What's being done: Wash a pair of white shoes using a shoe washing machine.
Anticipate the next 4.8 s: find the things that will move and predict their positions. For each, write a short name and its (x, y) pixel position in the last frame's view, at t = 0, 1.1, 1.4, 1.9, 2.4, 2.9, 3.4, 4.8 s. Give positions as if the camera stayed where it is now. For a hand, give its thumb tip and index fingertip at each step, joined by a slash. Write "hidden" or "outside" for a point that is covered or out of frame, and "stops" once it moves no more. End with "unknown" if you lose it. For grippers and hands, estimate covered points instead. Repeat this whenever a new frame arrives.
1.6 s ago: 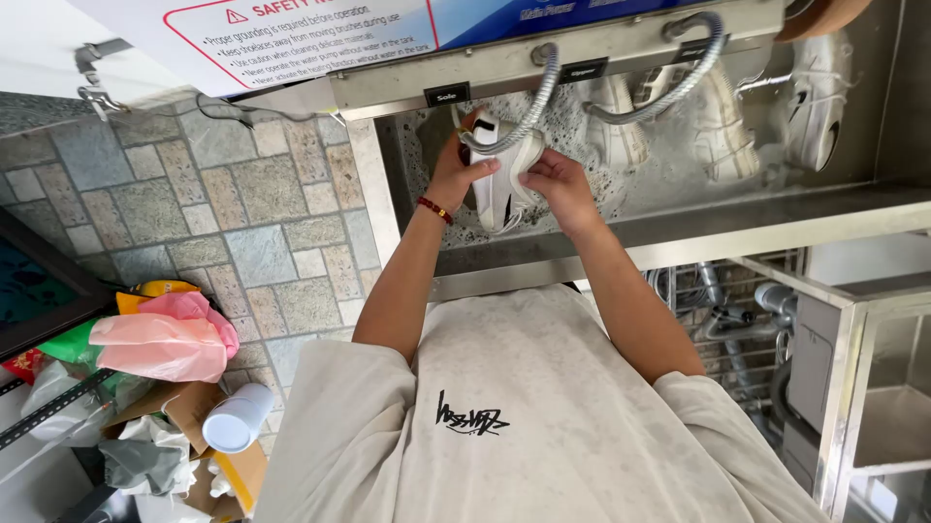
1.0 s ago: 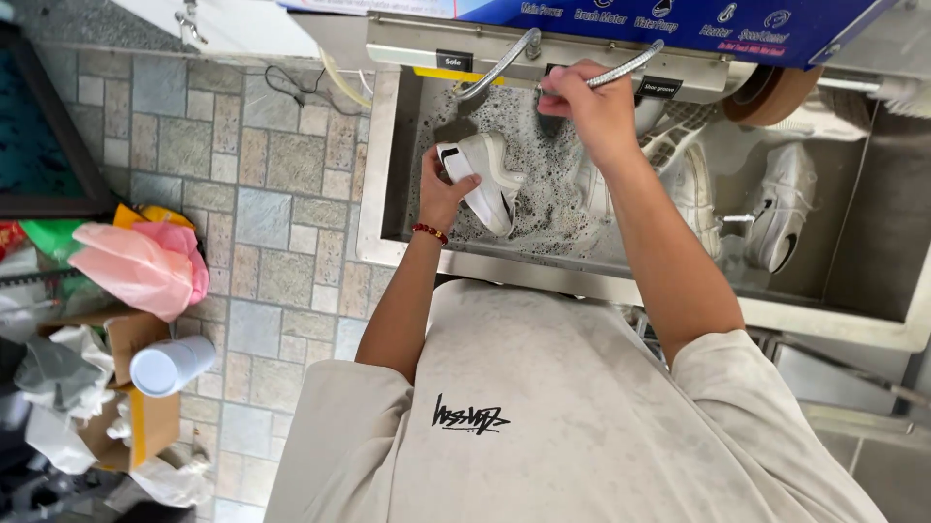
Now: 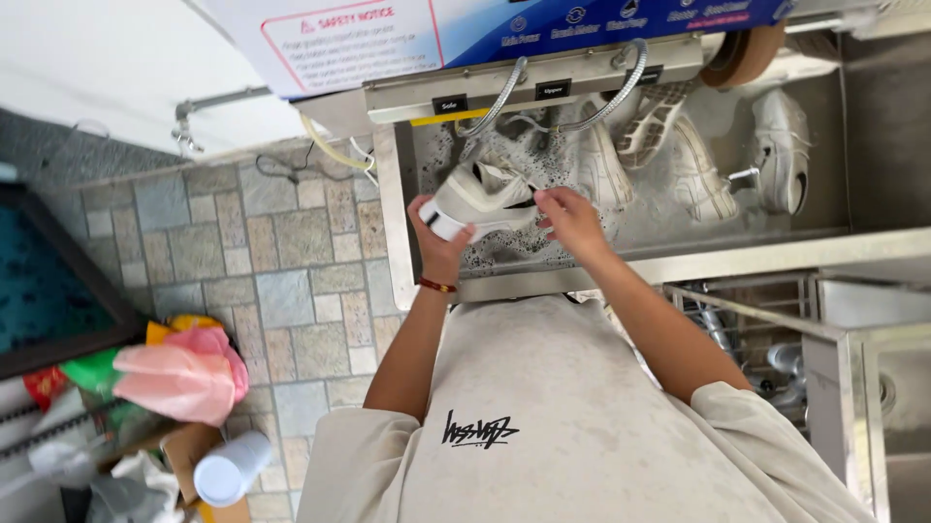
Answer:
white sneaker with black swoosh: (480, 203) (514, 184) (515, 179) (509, 187) (516, 198) (527, 172) (535, 183) (501, 199)
left hand: (468, 226)/(433, 194) (495, 147)/(514, 146) (496, 159)/(503, 151) (475, 161)/(474, 160) (474, 159)/(474, 159) (505, 151)/(511, 141) (471, 137)/(491, 134) (452, 147)/(455, 149)
right hand: (539, 195)/(540, 197) (526, 175)/(522, 132) (545, 174)/(548, 165) (621, 200)/(628, 202) (598, 200)/(598, 190) (545, 190)/(538, 184) (536, 201)/(538, 193) (547, 201)/(545, 202)

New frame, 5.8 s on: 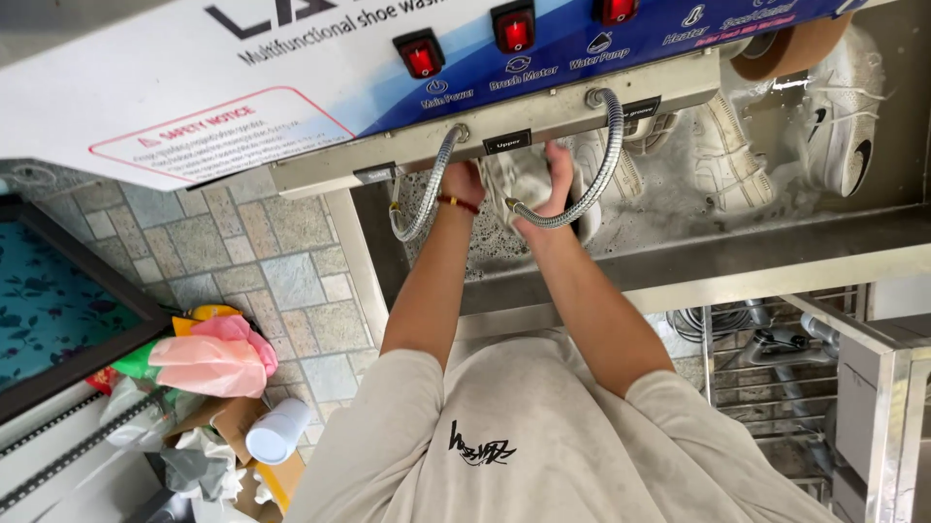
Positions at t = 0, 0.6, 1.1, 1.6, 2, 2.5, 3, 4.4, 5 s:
white sneaker with black swoosh: (527, 186) (525, 188) (523, 202) (520, 211) (550, 201) (546, 201) (548, 202) (506, 230) (502, 222)
left hand: (453, 138)/(469, 128) (464, 143)/(478, 134) (474, 156)/(491, 147) (465, 161)/(485, 151) (475, 154)/(486, 146) (395, 170)/(404, 159) (484, 149)/(484, 141) (472, 166)/(482, 152) (481, 168)/(485, 165)
right hand: (554, 146)/(514, 135) (580, 142)/(521, 128) (573, 143)/(523, 131) (551, 159)/(511, 153) (506, 201)/(492, 197) (483, 194)/(478, 199) (473, 210)/(462, 204) (520, 188)/(513, 175) (508, 188)/(499, 163)

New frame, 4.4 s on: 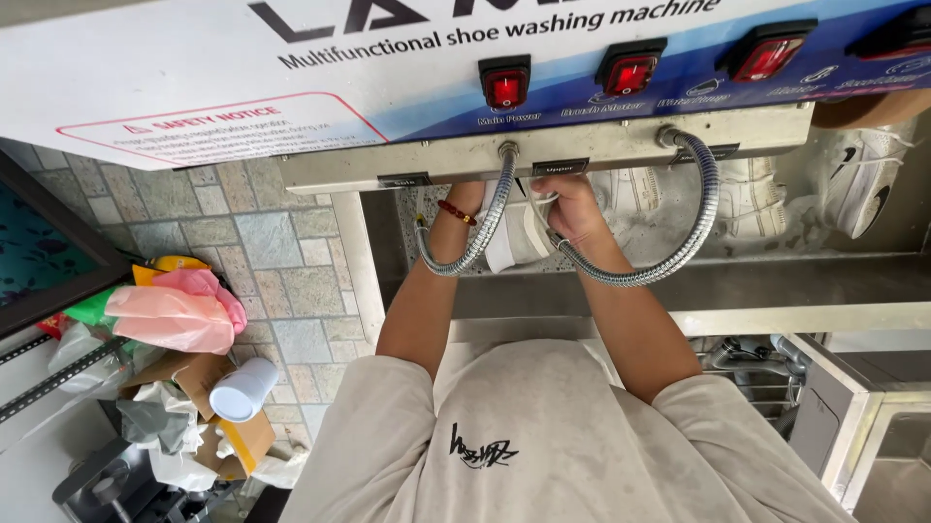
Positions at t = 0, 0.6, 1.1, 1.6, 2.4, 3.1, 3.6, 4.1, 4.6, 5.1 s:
white sneaker with black swoosh: (516, 225) (510, 213) (507, 200) (512, 208) (504, 202) (509, 207) (513, 196) (507, 197) (503, 179) (504, 172)
left hand: (488, 150)/(499, 136) (491, 150)/(494, 147) (477, 130)/(479, 129) (492, 150)/(487, 132) (487, 134)/(476, 110) (497, 180)/(485, 154) (482, 139)/(493, 148) (488, 162)/(497, 160) (476, 139)/(483, 128) (483, 133)/(486, 129)
right hand: (540, 185)/(533, 169) (530, 184)/(524, 156) (543, 186)/(537, 165) (603, 234)/(593, 229) (519, 184)/(516, 158) (527, 187)/(525, 156) (527, 180)/(527, 148) (512, 184)/(512, 157) (514, 183)/(518, 150) (526, 159)/(531, 130)

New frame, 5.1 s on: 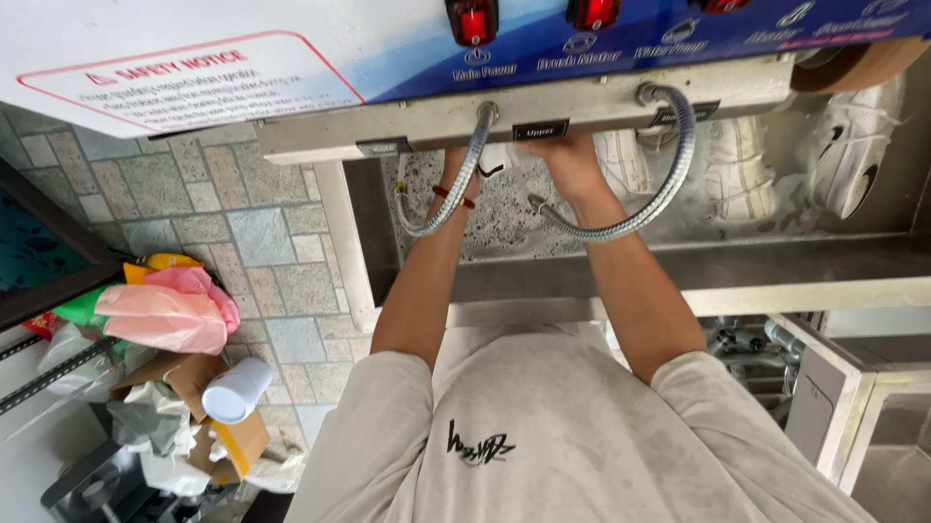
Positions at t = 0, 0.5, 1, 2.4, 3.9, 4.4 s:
left hand: (475, 125)/(479, 122) (470, 154)/(471, 131) (476, 153)/(473, 121) (481, 135)/(493, 132) (479, 159)/(486, 131) (470, 132)/(482, 116)
right hand: (516, 146)/(521, 117) (513, 177)/(514, 147) (554, 222)/(557, 210) (517, 164)/(522, 138) (514, 165)/(512, 144) (510, 171)/(507, 151)

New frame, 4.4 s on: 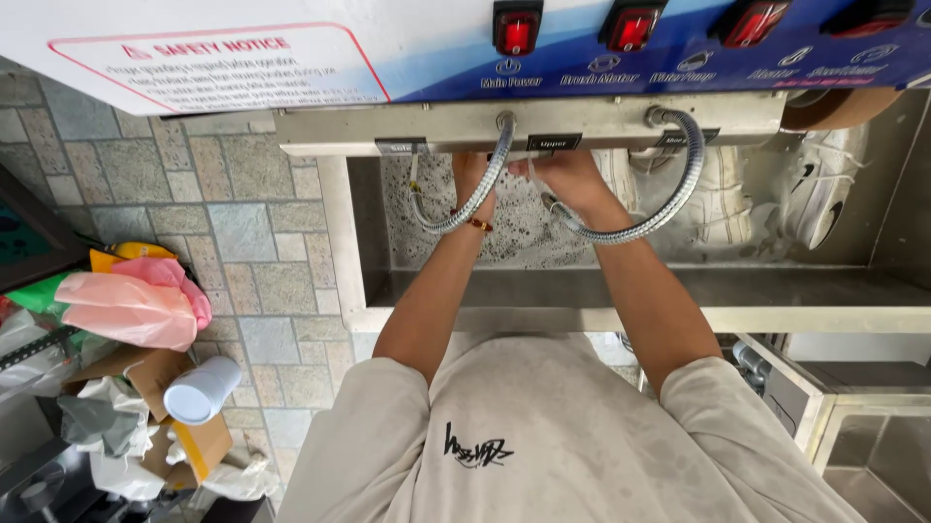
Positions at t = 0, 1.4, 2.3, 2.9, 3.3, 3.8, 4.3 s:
white sneaker with black swoosh: (509, 166) (515, 166) (507, 157) (512, 160) (522, 181) (510, 173) (519, 177)
left hand: (478, 133)/(489, 121) (477, 123)/(481, 113) (473, 136)/(469, 131) (471, 120)/(480, 112) (522, 148)/(516, 142) (526, 156)/(497, 144) (523, 144)/(497, 122)
right hand: (516, 173)/(514, 154) (533, 150)/(542, 142) (527, 155)/(525, 151) (533, 141)/(532, 132) (539, 144)/(535, 130) (532, 154)/(531, 148) (544, 142)/(534, 144)

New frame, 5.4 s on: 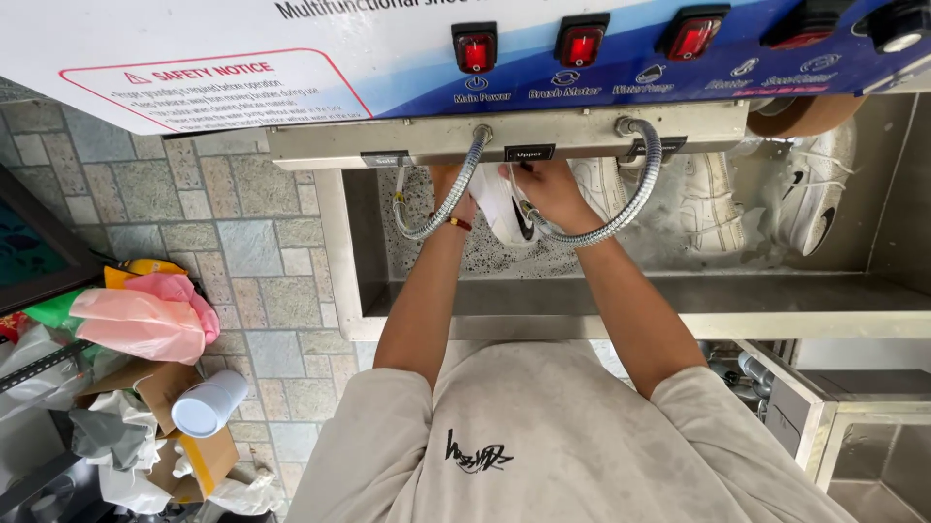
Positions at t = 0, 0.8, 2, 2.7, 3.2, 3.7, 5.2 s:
white sneaker with black swoosh: (505, 203) (516, 216) (519, 222) (510, 206) (507, 206) (500, 198) (508, 174)
left hand: (474, 150)/(447, 127) (500, 162)/(466, 133) (505, 165)/(503, 158) (480, 148)/(486, 143) (503, 178)/(489, 169) (496, 158)/(488, 143) (495, 159)/(501, 159)
right hand: (504, 171)/(518, 179) (521, 168)/(518, 157) (525, 168)/(522, 161) (530, 150)/(527, 136) (528, 153)/(525, 141) (531, 149)/(527, 143) (554, 113)/(549, 113)

